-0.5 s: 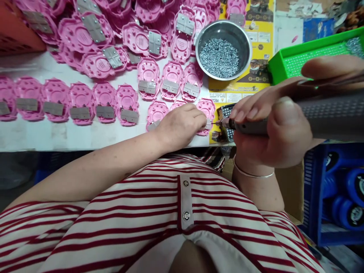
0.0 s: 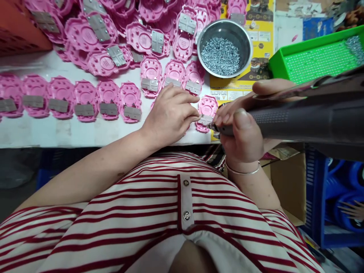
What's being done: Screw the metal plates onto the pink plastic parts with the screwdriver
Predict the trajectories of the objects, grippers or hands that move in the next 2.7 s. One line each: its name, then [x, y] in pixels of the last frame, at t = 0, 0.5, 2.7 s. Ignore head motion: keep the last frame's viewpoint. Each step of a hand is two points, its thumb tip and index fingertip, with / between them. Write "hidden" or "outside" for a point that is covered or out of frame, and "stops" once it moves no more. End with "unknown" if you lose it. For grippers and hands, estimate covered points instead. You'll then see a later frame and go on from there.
left hand: [198, 113]/[198, 117] [202, 126]/[199, 127] [207, 128]/[207, 129]

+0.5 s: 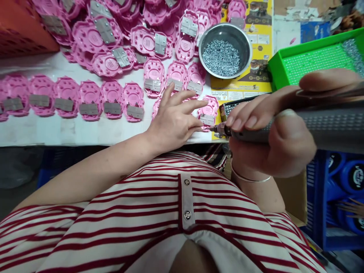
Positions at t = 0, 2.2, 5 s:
grey electric screwdriver: [301, 127] [303, 127] [306, 98]
left hand: [204, 125]/[200, 126] [209, 127]/[208, 128] [203, 121]/[202, 126]

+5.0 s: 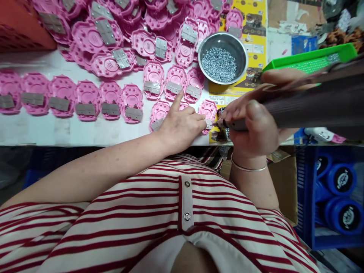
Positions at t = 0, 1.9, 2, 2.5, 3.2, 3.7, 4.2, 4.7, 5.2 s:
grey electric screwdriver: [296, 108] hidden hidden [319, 107] [318, 114] [316, 112] outside hidden [317, 112]

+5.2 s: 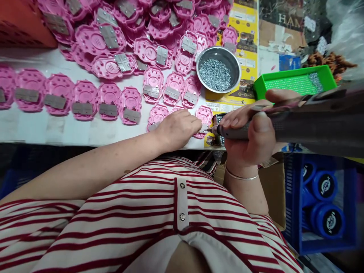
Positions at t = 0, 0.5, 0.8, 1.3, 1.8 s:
right hand: [253, 118]/[261, 91] [240, 117]/[245, 97] [234, 112]/[238, 97] [245, 116]/[247, 101] [253, 120]/[256, 99]

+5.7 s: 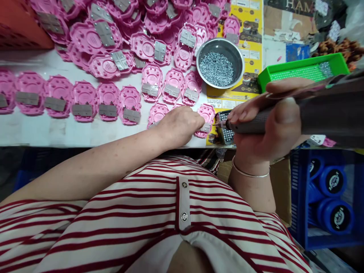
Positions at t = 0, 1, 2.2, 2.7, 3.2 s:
grey electric screwdriver: [301, 114] [299, 105] [305, 130] [303, 128] [302, 126]
left hand: [195, 124]/[193, 129] [196, 124]/[194, 130] [200, 133]/[201, 122] [200, 132]/[199, 125] [201, 132]/[202, 123]
right hand: [275, 101]/[262, 86] [245, 101]/[233, 95] [265, 122]/[250, 110] unknown

